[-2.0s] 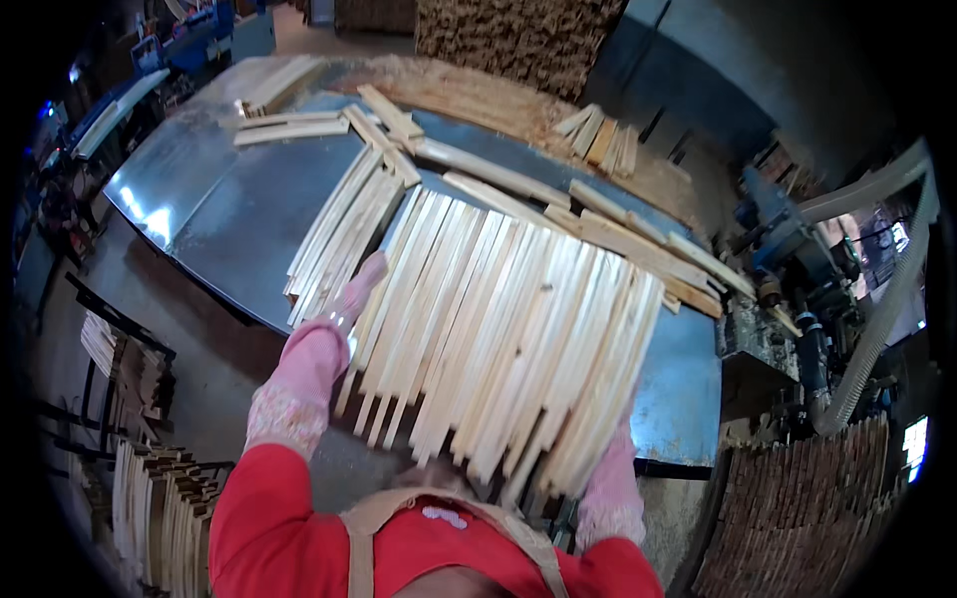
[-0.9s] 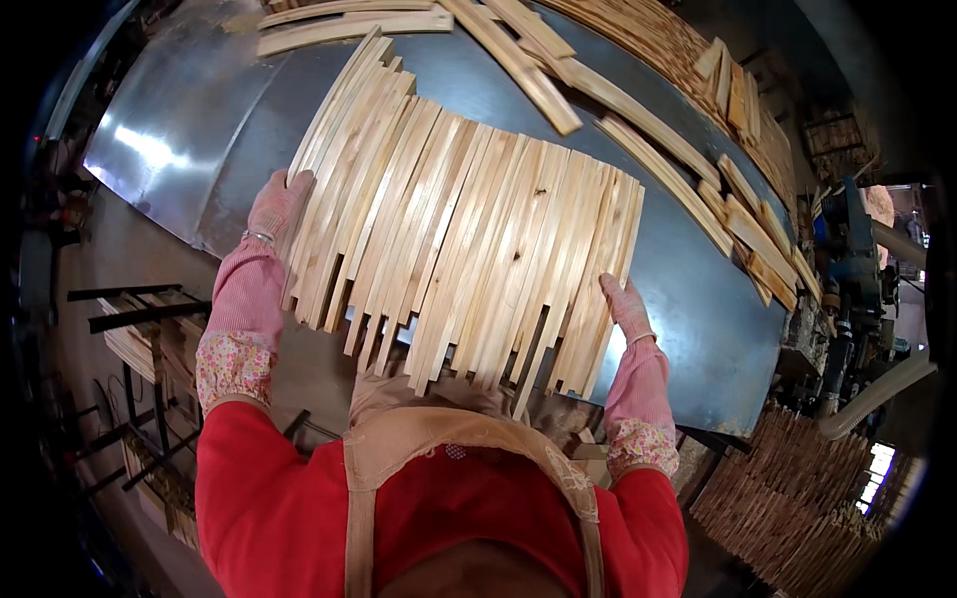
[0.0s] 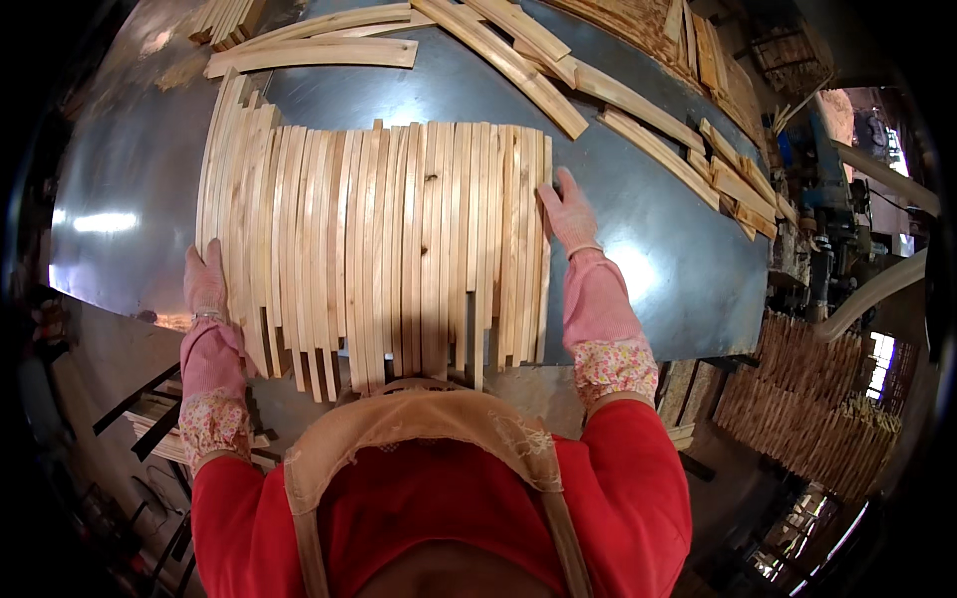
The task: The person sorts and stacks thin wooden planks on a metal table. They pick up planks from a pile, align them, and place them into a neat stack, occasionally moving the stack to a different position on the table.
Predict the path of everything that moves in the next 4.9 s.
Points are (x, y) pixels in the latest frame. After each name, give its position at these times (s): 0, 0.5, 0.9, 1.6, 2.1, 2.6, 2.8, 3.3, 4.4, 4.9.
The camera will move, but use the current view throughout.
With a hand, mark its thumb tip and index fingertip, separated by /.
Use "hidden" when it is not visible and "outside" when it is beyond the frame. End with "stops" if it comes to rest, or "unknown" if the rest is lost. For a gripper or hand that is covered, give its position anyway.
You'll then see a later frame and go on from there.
wide row of thin wooden planks: (411, 247) (388, 264) (389, 266) (371, 265) stops
small batch of long wooden planks: (232, 217) (205, 225) (208, 233) stops
tan wooden plank: hidden (486, 250) (486, 270) (459, 235) (243, 341) (235, 327) (234, 318) (231, 308) (184, 305) (173, 305)
pale wooden plank: hidden hidden hidden hidden hidden (332, 273) (323, 274) (300, 269) (187, 288) (171, 263)
left hand: (216, 241)/(197, 246) (186, 263)/(169, 269) (259, 249)/(241, 232) (465, 248)/(444, 207) (217, 324)/(249, 304) (214, 312)/(243, 302) (211, 301)/(242, 295) (206, 278)/(241, 276) (198, 331)/(211, 297) (177, 297)/(177, 281)
right hand: (543, 186)/(560, 172) (488, 148)/(487, 134) (489, 196)/(491, 186) (462, 85)/(449, 82) (350, 168)/(360, 151) (321, 166)/(337, 148) (320, 172)/(328, 147) (303, 251)/(336, 209) (300, 174)/(302, 159) (299, 186)/(299, 180)

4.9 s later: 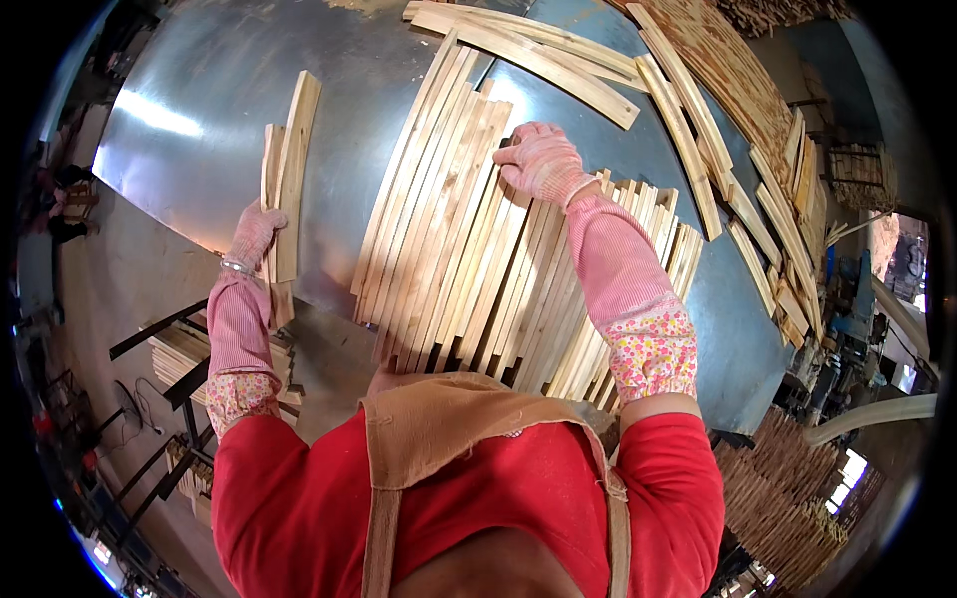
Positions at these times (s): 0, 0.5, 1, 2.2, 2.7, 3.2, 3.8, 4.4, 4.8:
wide row of thin wooden planks: (538, 269) (538, 269) (538, 269) (592, 305) (688, 298) (612, 316) (635, 299) stops
tan wooden plank: (272, 224) (303, 159) stops
pale wooden plank: (293, 176) (317, 216) stops
long pale wooden plank: (501, 254) (504, 227) (311, 135) (283, 220) stops
wide yellowish plank: hidden hidden hidden hidden hidden hidden (613, 302) (661, 298) (549, 273)
left hand: (285, 218)/(283, 198) (494, 280)/(476, 230) (311, 179)/(310, 158) (490, 230)/(469, 217) (503, 128)/(533, 120) (504, 204)/(494, 182) (566, 331)/(569, 291) (646, 349)/(645, 302) (542, 301)/(515, 261)
right hand: (510, 167)/(502, 158) (530, 191)/(524, 151) (640, 262)/(661, 243) (659, 300)/(659, 284) (740, 306)/(752, 285) (637, 358)/(644, 335) (641, 229)/(650, 211) (676, 210)/(675, 193) (666, 212)/(679, 188)

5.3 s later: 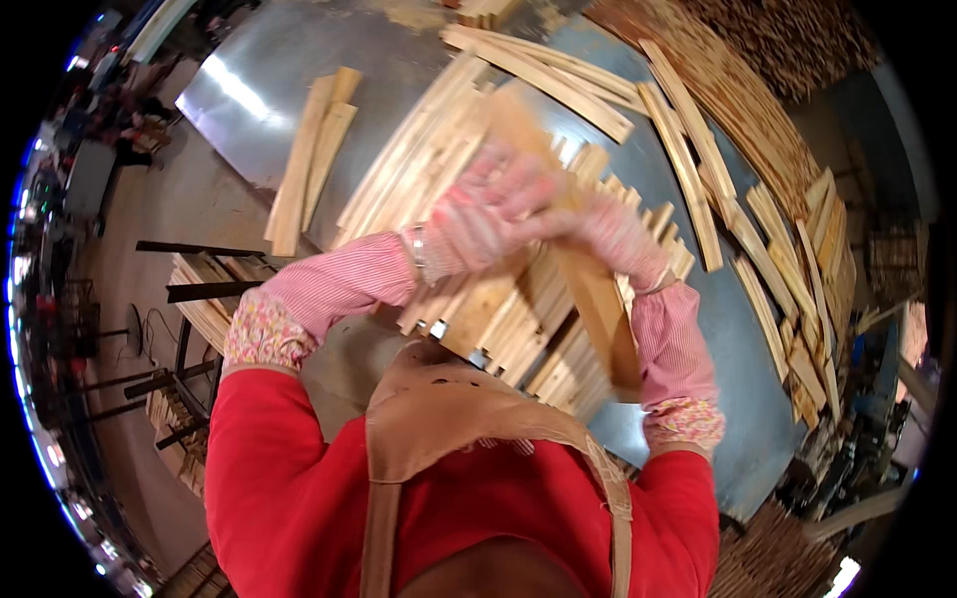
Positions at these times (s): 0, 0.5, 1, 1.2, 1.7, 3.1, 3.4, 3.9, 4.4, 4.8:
wide row of thin wooden planks: (531, 299) (531, 299) (531, 299) (531, 299) (551, 280) (523, 238) stops
brownish wooden plank: (576, 247) (309, 145) hidden hidden hidden hidden hidden hidden hidden hidden
small bundle of wooden planks: hidden hidden (333, 158) (334, 163) (354, 156) (377, 169) (371, 175) (379, 160) (316, 159) (290, 162)
left hand: (519, 238)/(555, 201) (316, 192)/(286, 187) (338, 201)/(314, 166) (319, 197)/(288, 170) (340, 206)/(320, 161) (358, 222)/(340, 175) (360, 219)/(341, 174) (360, 219)/(340, 175) (300, 208)/(287, 169) (290, 214)/(281, 181)
right hand: (563, 225)/(551, 211) (498, 246)/(515, 216) (469, 266)/(493, 244) (485, 277)/(512, 256) (631, 343)/(650, 341) (540, 164)/(550, 145) (532, 177)/(535, 165) (462, 215)/(513, 188) (363, 93)/(389, 101) (337, 174)/(353, 167)

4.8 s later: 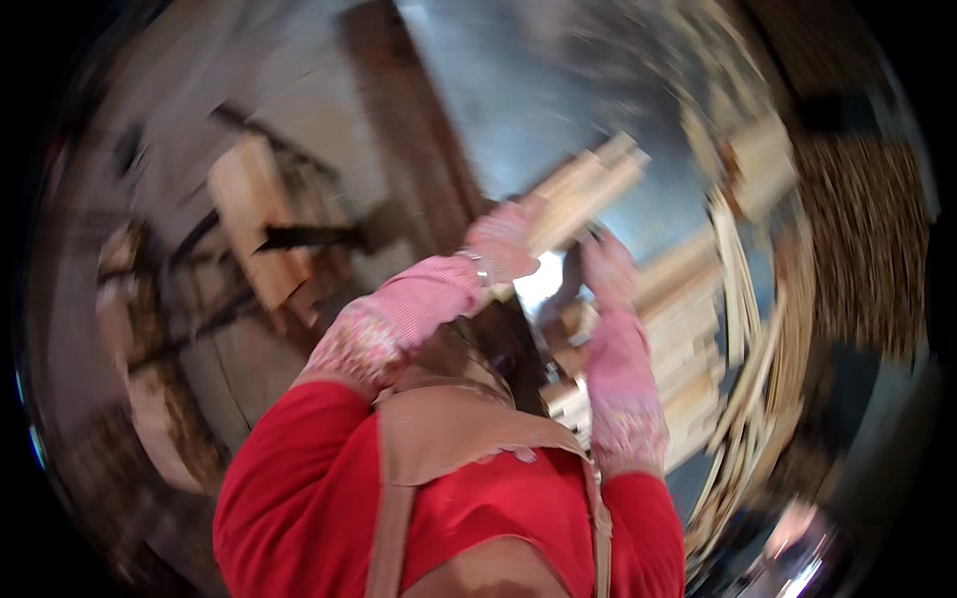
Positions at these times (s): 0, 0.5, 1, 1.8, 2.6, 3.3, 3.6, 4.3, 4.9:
wide row of thin wooden planks: (673, 381) (673, 381) (673, 381) (666, 422) (653, 312) (686, 343) hidden hidden hidden
small batch of long wooden planks: (665, 306) (665, 306) (665, 306) (658, 355) (681, 240) (739, 301) hidden hidden hidden
wide yellowish plank: (663, 424) (663, 424) (663, 424) (663, 424) (663, 424) (697, 434) (645, 542) (580, 563) hidden
small bundle of wooden planks: (568, 202) (215, 175) (263, 202) hidden hidden hidden hidden hidden hidden
left hand: (533, 261)/(532, 200) (245, 224)/(199, 203) (292, 240)/(283, 237) (615, 339)/(611, 307) (565, 265)/(566, 210) (660, 429)/(664, 417) (623, 518)/(631, 514) (622, 523)/(635, 522) (622, 525)/(635, 523)
right hand: (582, 239)/(590, 235) (618, 293)/(642, 276) (621, 322)/(637, 312) (662, 464)/(661, 475) (640, 351)/(638, 348) (651, 441)/(649, 426) (618, 531)/(619, 529) (572, 557)/(569, 554) (585, 550)/(581, 546)

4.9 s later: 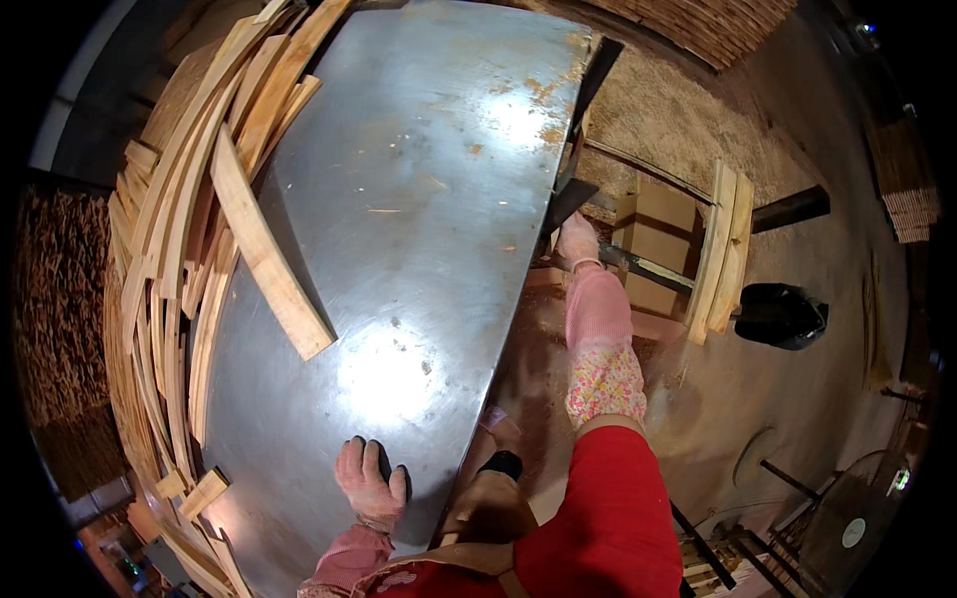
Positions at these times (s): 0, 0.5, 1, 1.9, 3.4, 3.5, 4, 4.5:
knotty golden plank: hidden (204, 509) (204, 509) (204, 509) (232, 534) (231, 535) (268, 560) (268, 560)
pair of pale wooden planks: (235, 567) (235, 567) (235, 567) (271, 575) (282, 579) (285, 581) outside outside
pair of light wooden planks: hidden (177, 498) (177, 498) (177, 498) (177, 498) (177, 498) (180, 502) (235, 544)
left hand: (399, 470)/(372, 447) (424, 466)/(400, 438) (288, 550)/(279, 548) (299, 580)/(301, 581) (297, 587)/(295, 567) (298, 589)/(299, 571) outside/(298, 587) outside/(299, 588)
right hand: (558, 213)/(562, 206) (483, 428)/(484, 411) (223, 520)/(216, 502) (258, 540)/(235, 522) (254, 533)/(264, 519) (251, 535)/(261, 519) (213, 499)/(196, 488) (264, 551)/(243, 511)

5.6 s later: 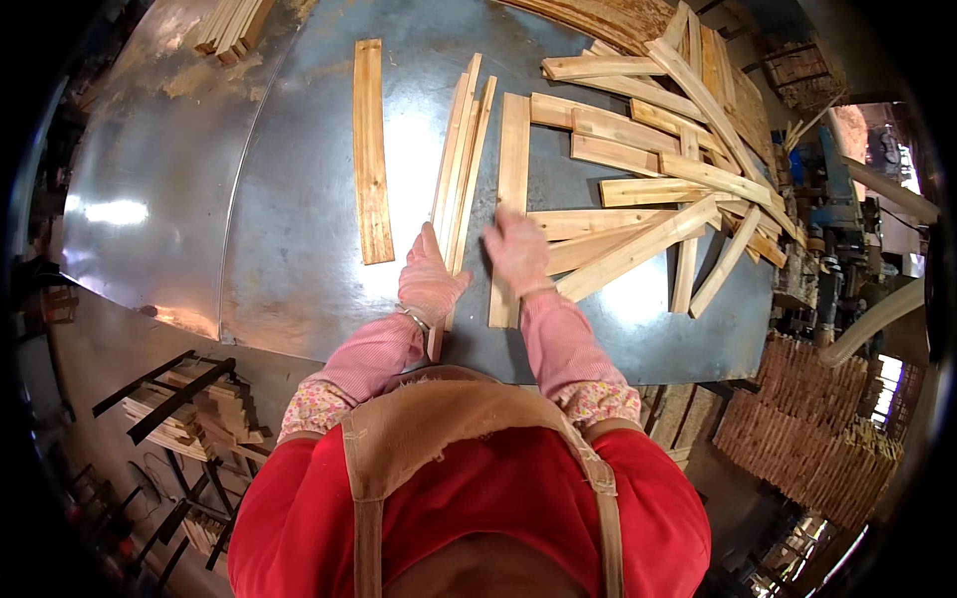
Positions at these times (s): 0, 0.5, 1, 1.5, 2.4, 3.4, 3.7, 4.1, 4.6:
knotty golden plank: (369, 149) (370, 135) (295, 212) (293, 231) (293, 231) (293, 231) (301, 205) (567, 287) (696, 414)
pair of pale wooden planks: (452, 187) (440, 207) (403, 223) (401, 230) (398, 227) (384, 232) (389, 217) stops
pair of light wooden planks: (473, 179) (458, 213) (423, 226) (423, 235) (417, 231) (404, 232) (410, 222) stops
smooth pale plank: (511, 206) (494, 222) (445, 229) (418, 243) (421, 236) (423, 229) (427, 231) hidden hidden
flat light wooden plank: (640, 247) (640, 247) (640, 247) (645, 263) (451, 195) (434, 219) (436, 225) hidden hidden
left hand: (469, 274)/(422, 225) (400, 221)/(382, 193) (300, 308)/(282, 295) (425, 308)/(390, 261) (425, 304)/(384, 255) (371, 297)/(345, 259) (305, 284)/(278, 258) (468, 330)/(482, 278) (596, 330)/(604, 303)
right hand: (482, 232)/(500, 214) (450, 206)/(478, 186) (411, 225)/(440, 200) (611, 281)/(645, 296) (442, 289)/(481, 267) (398, 289)/(441, 256) (418, 277)/(451, 246) (618, 280)/(633, 249) (671, 410)/(659, 414)

